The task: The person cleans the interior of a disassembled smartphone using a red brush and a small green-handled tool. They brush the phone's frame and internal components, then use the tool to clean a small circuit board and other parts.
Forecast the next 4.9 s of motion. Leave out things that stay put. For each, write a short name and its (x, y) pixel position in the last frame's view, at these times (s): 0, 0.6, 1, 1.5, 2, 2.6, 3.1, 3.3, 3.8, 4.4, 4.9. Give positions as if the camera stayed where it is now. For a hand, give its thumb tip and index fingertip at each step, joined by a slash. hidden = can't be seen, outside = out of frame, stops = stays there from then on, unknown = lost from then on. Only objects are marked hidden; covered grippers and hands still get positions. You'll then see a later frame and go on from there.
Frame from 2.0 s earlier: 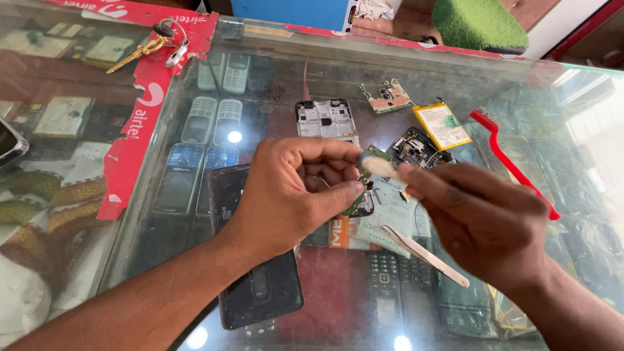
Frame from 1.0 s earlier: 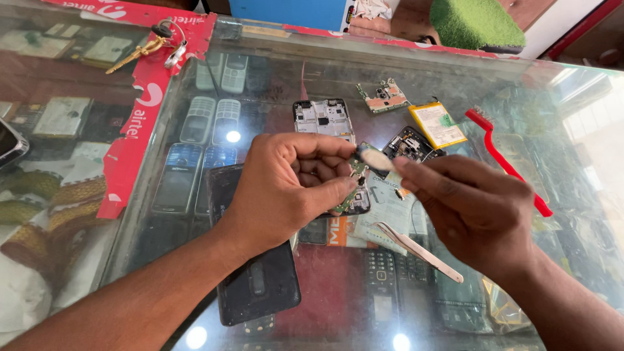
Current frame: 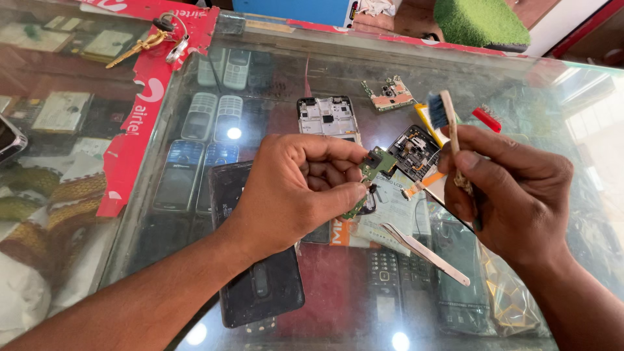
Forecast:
white toothbrush with blue bristles: (451, 129) (397, 151) (392, 163) (375, 176) (384, 165) (398, 155) (392, 160) (373, 180) (391, 162) (433, 122) (399, 150)
left hand: (363, 193)/(366, 163) (358, 194)/(364, 164) (357, 189)/(361, 158) (356, 191)/(362, 160) (358, 188)/(361, 159) (357, 188)/(363, 157) (360, 193)/(363, 165) (358, 188)/(361, 158) (360, 190)/(364, 162) (364, 185)/(365, 151) (362, 185)/(364, 149)
right hand: (471, 163)/(453, 136) (421, 179)/(414, 154) (421, 186)/(419, 163) (412, 195)/(399, 176) (412, 192)/(407, 170) (426, 182)/(421, 161) (422, 182)/(416, 161) (408, 201)/(398, 182) (411, 186)/(402, 161) (451, 157)/(452, 130) (422, 179)/(420, 152)

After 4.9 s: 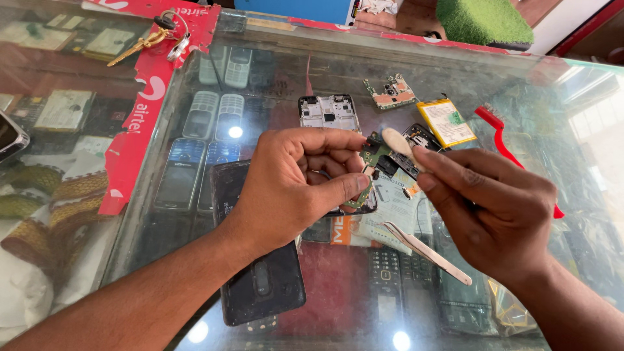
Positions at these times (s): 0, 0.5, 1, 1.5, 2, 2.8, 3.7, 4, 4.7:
white toothbrush with blue bristles: (402, 146) (387, 161) (399, 155) (426, 132) (412, 148) (403, 152) (407, 143) (380, 166) (438, 147)
small green circuit board: (370, 166) (370, 173) (368, 171) (365, 161) (344, 152) (355, 150) (370, 148) (368, 152) (410, 180)
left hand: (365, 182)/(366, 146) (364, 185)/(366, 150) (363, 181)/(365, 146) (358, 180)/(358, 117) (344, 160)/(328, 142) (346, 154)/(347, 142) (354, 167)/(332, 130) (358, 171)/(336, 137) (374, 201)/(395, 179)
right hand: (425, 176)/(423, 148) (417, 188)/(412, 163) (423, 182)/(417, 156) (443, 166)/(443, 138) (431, 177)/(433, 150) (424, 183)/(428, 152) (426, 176)/(426, 150) (405, 189)/(401, 159) (435, 191)/(418, 169)

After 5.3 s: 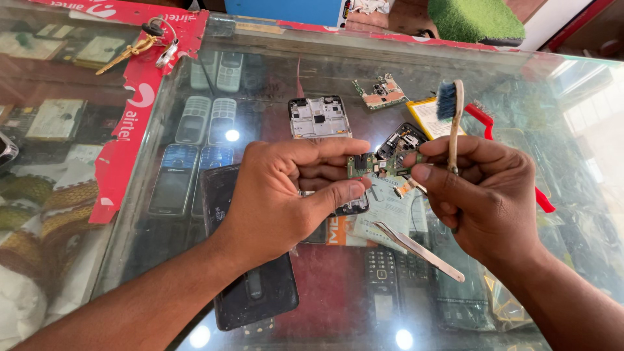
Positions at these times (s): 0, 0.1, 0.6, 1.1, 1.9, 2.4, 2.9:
white toothbrush with blue bristles: (455, 125) (455, 125) (441, 126) (382, 146) (369, 165) (376, 156) (390, 138)
small green circuit board: (384, 166) (385, 165) (374, 151) (358, 143) (363, 138) (361, 137) (364, 147)
left hand: (357, 189)/(367, 148) (358, 187)/(366, 151) (354, 179)/(351, 145) (341, 164)/(331, 143) (342, 161)/(330, 143) (339, 158)/(328, 141) (341, 169)/(332, 151)
right hand: (424, 170)/(424, 152) (424, 169)/(424, 152) (455, 160)/(424, 136) (407, 179)/(402, 151) (403, 194)/(397, 167) (407, 182)/(402, 155) (415, 174)/(411, 146)

